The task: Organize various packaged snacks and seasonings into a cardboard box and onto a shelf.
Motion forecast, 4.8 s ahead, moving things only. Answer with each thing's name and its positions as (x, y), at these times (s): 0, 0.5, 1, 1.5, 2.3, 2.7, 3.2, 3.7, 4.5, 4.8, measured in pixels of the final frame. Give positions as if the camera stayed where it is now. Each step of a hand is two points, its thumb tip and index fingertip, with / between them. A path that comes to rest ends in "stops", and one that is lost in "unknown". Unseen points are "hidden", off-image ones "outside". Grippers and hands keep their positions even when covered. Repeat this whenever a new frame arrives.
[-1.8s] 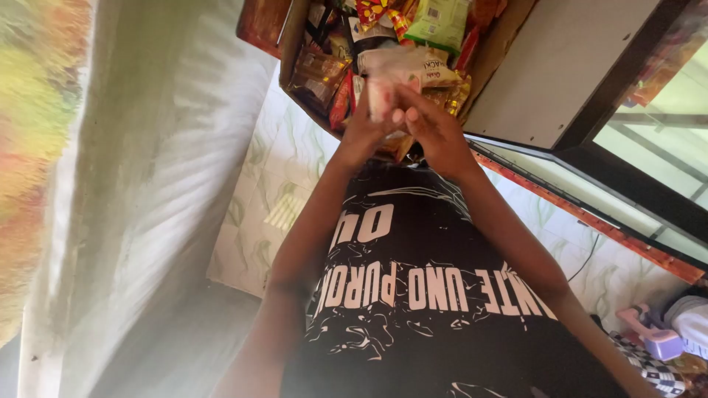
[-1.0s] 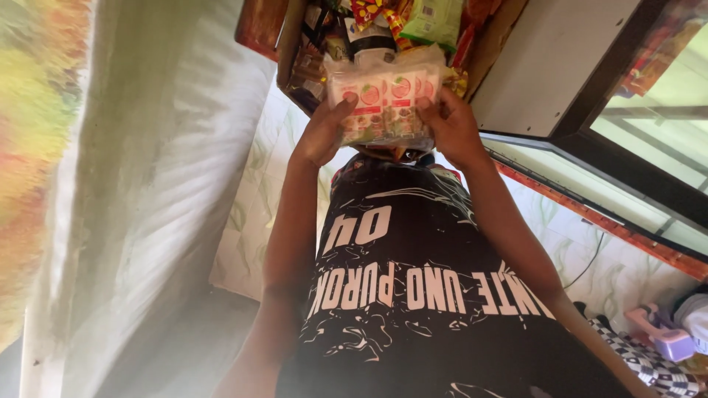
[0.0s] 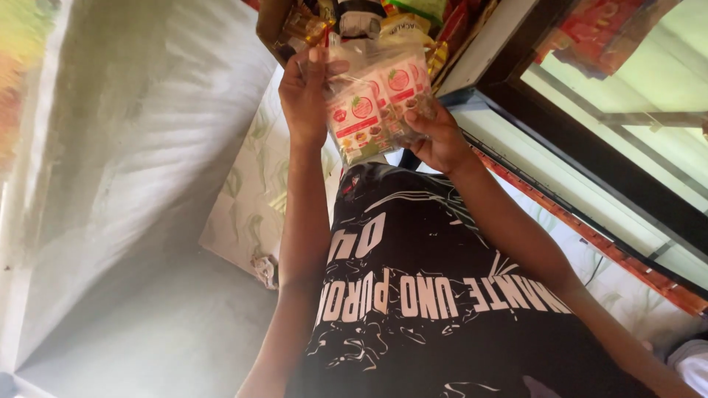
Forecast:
clear Aji-no-moto seasoning multipack: (376, 102) (381, 93) (358, 93) (353, 126) (379, 131) (383, 114) (378, 100) (381, 99) (395, 91) (403, 78)
left hand: (316, 55)/(326, 53) (345, 113)/(350, 100) (349, 135)/(349, 82) (296, 127)/(345, 110) (357, 173)/(364, 123) (352, 145)/(359, 120) (338, 101)/(347, 85) (354, 130)/(351, 96) (353, 130)/(347, 78) (368, 120)/(367, 85)
right hand: (409, 115)/(396, 90) (425, 117)/(417, 87) (368, 155)/(362, 106) (406, 120)/(386, 106) (428, 98)/(421, 97) (428, 112)/(419, 82) (415, 128)/(409, 104) (422, 127)/(416, 98) (423, 123)/(430, 89) (397, 121)/(413, 90)

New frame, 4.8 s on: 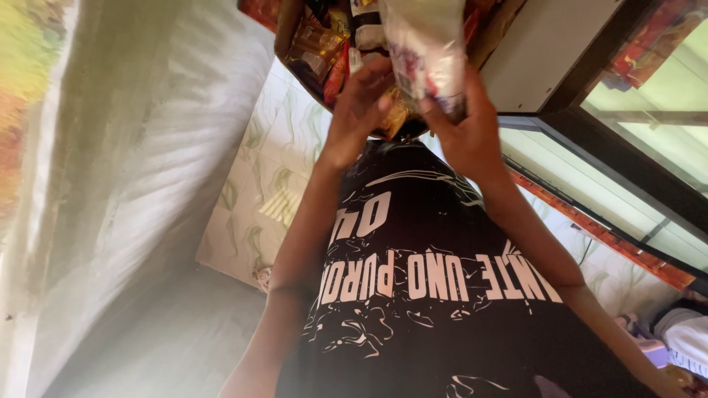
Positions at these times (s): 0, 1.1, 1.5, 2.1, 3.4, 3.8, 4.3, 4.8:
clear Aji-no-moto seasoning multipack: (428, 55) (405, 87) (410, 88) (422, 103) (388, 96) (418, 143) (517, 192) (628, 155)
left hand: (392, 100)/(387, 65) (375, 132)/(381, 95) (378, 128)/(378, 90) (383, 110)/(387, 89) (375, 118)/(386, 100) (395, 159)/(404, 146) (517, 198)/(513, 172) (614, 152)/(606, 139)
right hand: (423, 101)/(437, 67) (455, 84)/(455, 83) (464, 92)/(464, 82) (466, 73)/(456, 63) (440, 126)/(438, 105) (463, 174)/(452, 153) (543, 215)/(538, 199) (645, 182)/(659, 182)

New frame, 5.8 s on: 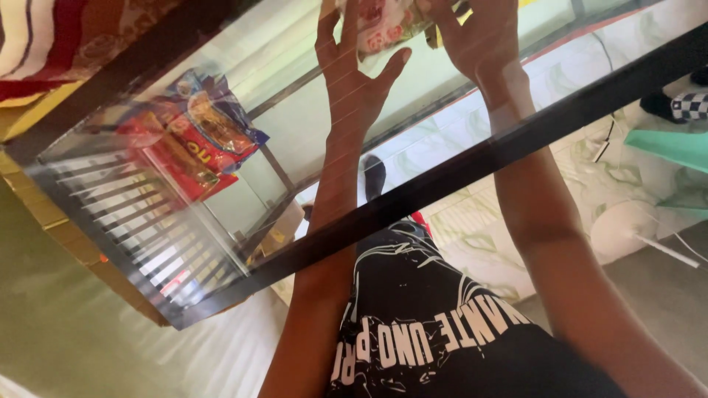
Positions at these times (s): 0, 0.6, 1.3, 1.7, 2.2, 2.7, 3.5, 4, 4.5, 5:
clear Aji-no-moto seasoning multipack: (389, 20) (379, 19) (409, 21) stops
red Lucky Me chicken noodle packet: hidden hidden hidden hidden hidden hidden hidden (149, 198) (181, 174) (167, 251)
orange V-Cut chip bag: (133, 237) (133, 237) (133, 237) (133, 237) hidden hidden (124, 250) (208, 292) stops
left hand: (405, 55)/(352, 3) (412, 50)/(353, 11) (412, 72)/(339, 29) (371, 180)/(349, 156) (301, 286)/(295, 282) (203, 286)/(198, 281) (163, 221)/(133, 230) (163, 237)/(157, 225) (149, 182)/(151, 184) (167, 254)/(147, 253)

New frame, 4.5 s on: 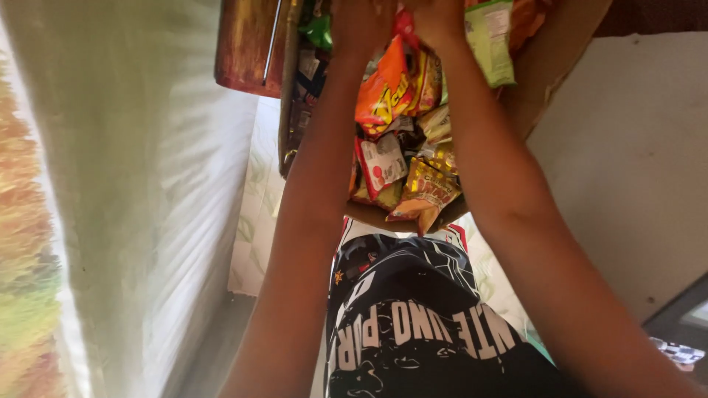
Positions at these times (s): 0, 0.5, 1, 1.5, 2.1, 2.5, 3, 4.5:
red Lucky Me chicken noodle packet: (405, 24) (365, 111) (376, 192) (419, 275) (398, 323) (390, 344) (374, 355) (378, 318)
left hand: outside (363, 114)/(337, 86) (355, 198)/(338, 158) (365, 251)/(381, 250) (347, 320)/(351, 313) (334, 324)/(341, 312) (341, 364)/(333, 347) (341, 324)/(331, 311)
right hand: (409, 2)/outside (369, 115)/(373, 85) (406, 199)/(418, 174) (466, 285)/(463, 268) (450, 323)/(445, 309) (440, 362)/(441, 351) (405, 358)/(416, 354) (428, 322)/(407, 313)

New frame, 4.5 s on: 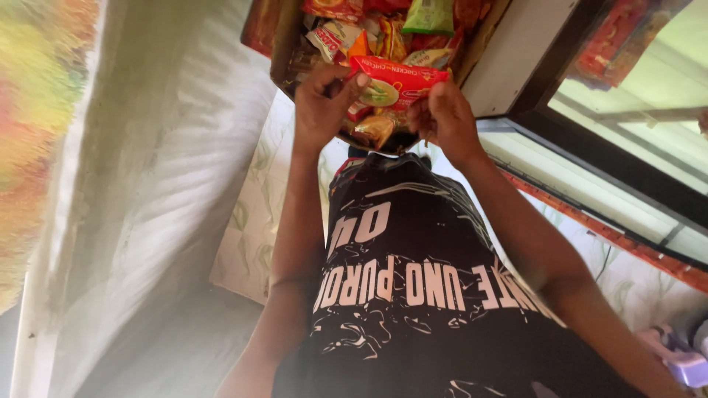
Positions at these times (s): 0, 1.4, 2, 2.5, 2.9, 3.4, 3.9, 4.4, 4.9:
red Lucky Me chicken noodle packet: (396, 85) (390, 87) (423, 103) (442, 79) (464, 81) (513, 159) (597, 133) outside outside
left hand: (362, 79)/(353, 80) (353, 60)/(370, 63) (403, 101)/(409, 96) (416, 115)/(407, 86) (424, 140)/(419, 92) (473, 198)/(484, 160) (550, 157)/(546, 141) (622, 69)/(626, 5) (603, 22)/outside
right hand: (444, 84)/(423, 95) (422, 119)/(411, 130) (468, 74)/(451, 71) (444, 105)/(438, 98) (465, 109)/(457, 93) (507, 174)/(498, 156) (575, 165)/(572, 154) (666, 38)/(650, 30) outside

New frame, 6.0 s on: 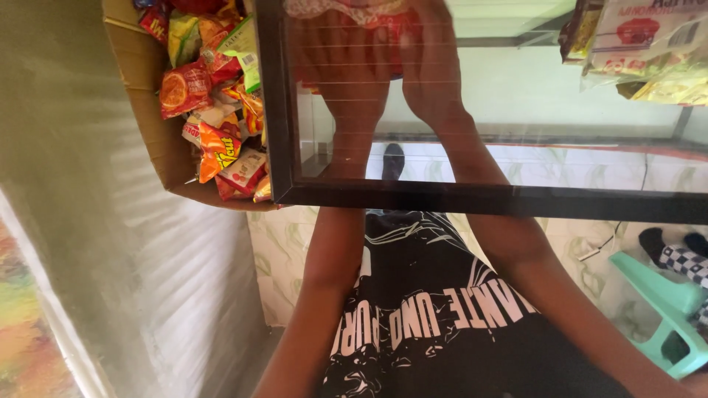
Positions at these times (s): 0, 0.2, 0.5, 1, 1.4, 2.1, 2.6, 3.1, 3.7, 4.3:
red instant noodle packet with soup bowl picture: hidden hidden hidden hidden hidden hidden hidden outside (225, 183) (192, 225)
left hand: (378, 33)/(345, 10) (378, 41)/(341, 15) (377, 61)/(351, 37) (338, 210)/(339, 197) (256, 166)/(249, 156) outside outside (225, 4)/outside (191, 181)/(186, 160) (139, 227)/(160, 225)
right hand: (404, 31)/outside (405, 30)/outside (410, 49)/(426, 5) (362, 189)/(356, 186) (281, 185)/(274, 183) outside outside (251, 49)/(256, 44) (251, 177)/(251, 165) (220, 211)/(234, 202)

